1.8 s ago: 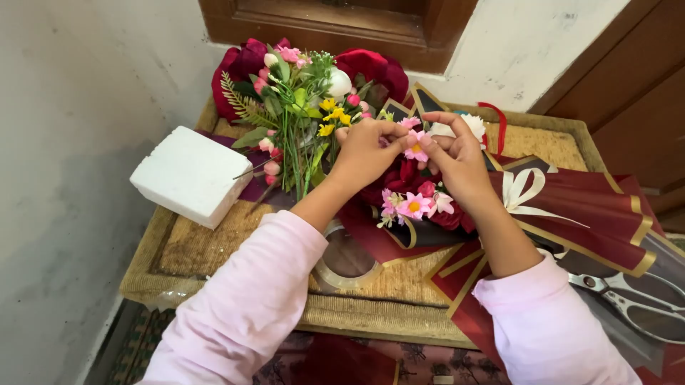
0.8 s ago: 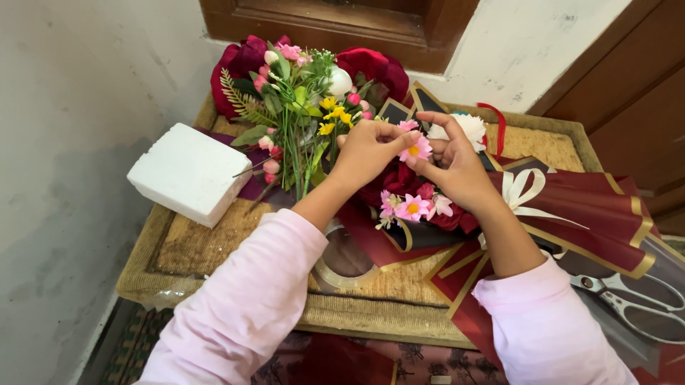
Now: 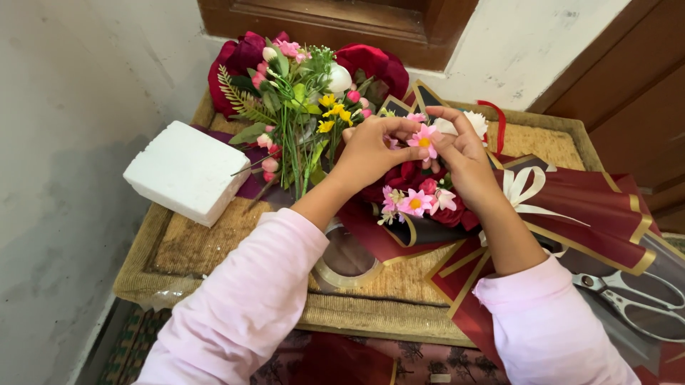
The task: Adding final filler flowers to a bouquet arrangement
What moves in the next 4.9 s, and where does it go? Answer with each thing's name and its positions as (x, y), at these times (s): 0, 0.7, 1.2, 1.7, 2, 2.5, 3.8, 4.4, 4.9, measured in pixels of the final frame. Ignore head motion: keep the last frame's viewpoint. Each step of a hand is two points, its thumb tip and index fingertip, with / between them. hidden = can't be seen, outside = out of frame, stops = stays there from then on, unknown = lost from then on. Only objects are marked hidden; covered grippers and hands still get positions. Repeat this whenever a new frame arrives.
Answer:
left hand: (426, 154)/(422, 131) (419, 137)/(410, 128) (414, 133)/(407, 127) (412, 131)/(402, 129) (403, 123)/(401, 119) (394, 172)/(383, 163) (410, 161)/(403, 152) (408, 151)/(404, 148) (412, 150)/(404, 146)
right hand: (436, 135)/(433, 109) (447, 123)/(446, 101) (420, 140)/(429, 113) (418, 144)/(422, 124) (426, 150)/(422, 125) (410, 170)/(417, 169) (413, 183)/(418, 178) (417, 180)/(423, 179) (415, 176)/(425, 181)

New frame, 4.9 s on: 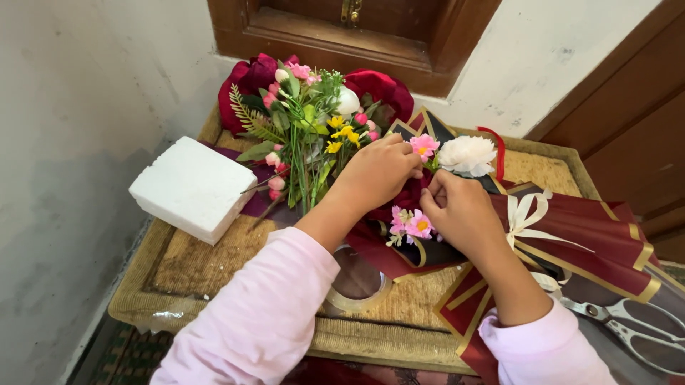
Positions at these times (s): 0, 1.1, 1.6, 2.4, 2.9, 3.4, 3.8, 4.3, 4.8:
flower bouquet in maroon gold-edged wrap: (500, 213) (500, 212) (497, 213) (483, 207) (488, 202) (489, 201) (490, 199) (498, 199) (487, 200)
left hand: (419, 173)/(411, 168) (405, 183)/(401, 171) (381, 178)/(376, 176) (381, 166)/(369, 161) (389, 168)/(378, 165) (390, 169)/(378, 165) (389, 168)/(375, 165) (376, 163)/(367, 167) (378, 200)/(379, 193)
right hand: (423, 198)/(432, 204) (417, 191)/(436, 200) (407, 195)/(406, 188) (395, 171)/(397, 170) (408, 166)/(408, 166) (401, 164)/(405, 163) (403, 162)/(406, 162) (406, 160)/(407, 158) (393, 200)/(388, 195)

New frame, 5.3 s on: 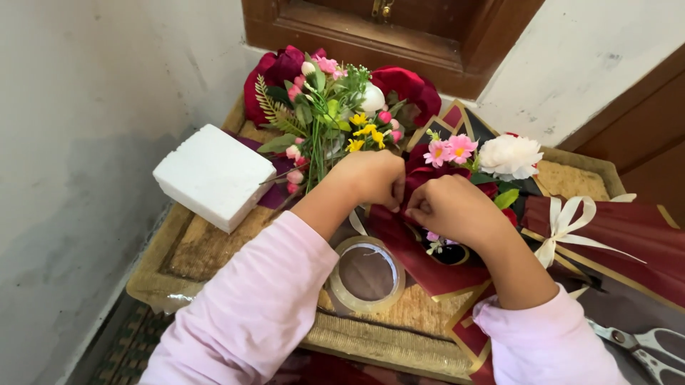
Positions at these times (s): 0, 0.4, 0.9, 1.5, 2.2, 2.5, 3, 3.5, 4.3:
left hand: (394, 210)/(396, 202) (403, 207)/(402, 196) (397, 195)/(396, 193) (394, 187)/(393, 187) (397, 211)/(396, 205) (393, 208)/(394, 205) (389, 203)/(390, 199) (394, 191)/(396, 189) (394, 190)/(389, 188)
right hand: (414, 217)/(411, 214) (426, 192)/(435, 194) (421, 198)/(427, 198) (413, 212)/(413, 196) (414, 216)/(414, 209) (418, 208)/(418, 203) (424, 196)/(426, 191) (423, 196)/(425, 192) (422, 200)/(423, 196)

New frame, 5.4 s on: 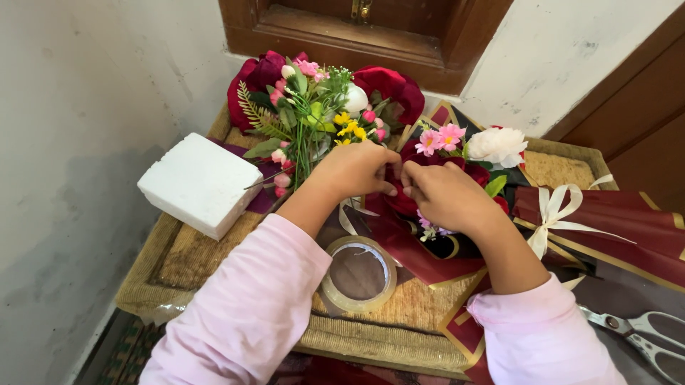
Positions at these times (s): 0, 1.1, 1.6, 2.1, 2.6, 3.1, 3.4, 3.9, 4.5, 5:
left hand: (393, 193)/(393, 180) (387, 187)/(384, 185) (382, 178)/(376, 178) (388, 186)/(382, 177) (387, 183)/(382, 176) (392, 174)/(386, 169) (408, 191)/(409, 173) (398, 195)/(391, 190) (402, 173)/(399, 166) (397, 160)/(390, 160)
right hand: (410, 193)/(410, 189) (414, 202)/(410, 197) (421, 202)/(413, 202) (413, 195)/(410, 188) (417, 200)/(418, 199) (441, 184)/(436, 180) (436, 188)/(432, 183) (436, 195)/(432, 188) (433, 196)/(427, 189) (430, 193)/(427, 187)

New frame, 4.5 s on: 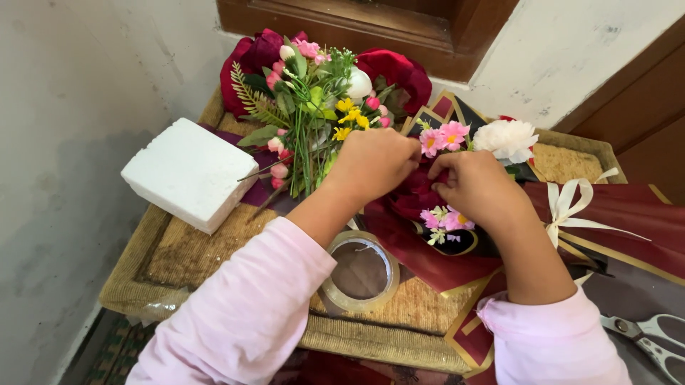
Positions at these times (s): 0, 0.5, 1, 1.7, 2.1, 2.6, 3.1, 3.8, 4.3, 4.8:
flower bouquet in maroon gold-edged wrap: (521, 199) (520, 198) (515, 192) (509, 198) (508, 203) (506, 208) (508, 211) (528, 212) (512, 217) (512, 212)
left hand: (409, 165)/(406, 157) (403, 150)/(396, 151) (410, 140)/(401, 143) (389, 155)/(388, 151) (394, 167)/(389, 162) (382, 168)/(390, 167) (425, 181)/(428, 180) (492, 138)/(483, 132) (452, 164)/(453, 153) (454, 159)/(461, 150)
right hand: (440, 190)/(434, 182) (438, 187)/(434, 180) (443, 153)/(443, 143) (452, 145)/(453, 140) (471, 136)/(475, 132) (451, 172)/(441, 174) (496, 143)/(472, 138) (484, 144)/(473, 135) (461, 158)/(471, 132) (483, 141)/(479, 138)

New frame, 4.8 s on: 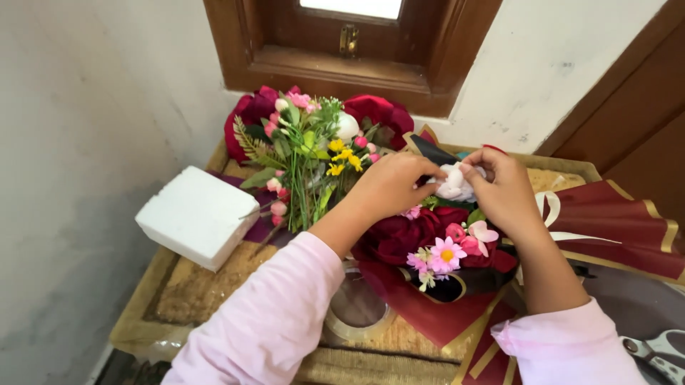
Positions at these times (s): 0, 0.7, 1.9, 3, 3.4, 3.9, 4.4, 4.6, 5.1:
left hand: (436, 187)/(442, 178) (425, 194)/(436, 197) (435, 206)/(435, 186) (422, 196)/(427, 191) (427, 189)/(424, 184) (435, 194)/(432, 189) (437, 178)/(440, 166) (434, 189)/(434, 183) (431, 186)/(430, 179)
right hand: (461, 169)/(457, 166) (459, 165)/(448, 167) (449, 172)/(448, 166) (440, 196)/(438, 187) (439, 194)/(445, 186) (451, 182)/(452, 181) (455, 181)/(455, 179) (449, 180)/(449, 178) (439, 190)/(445, 188)

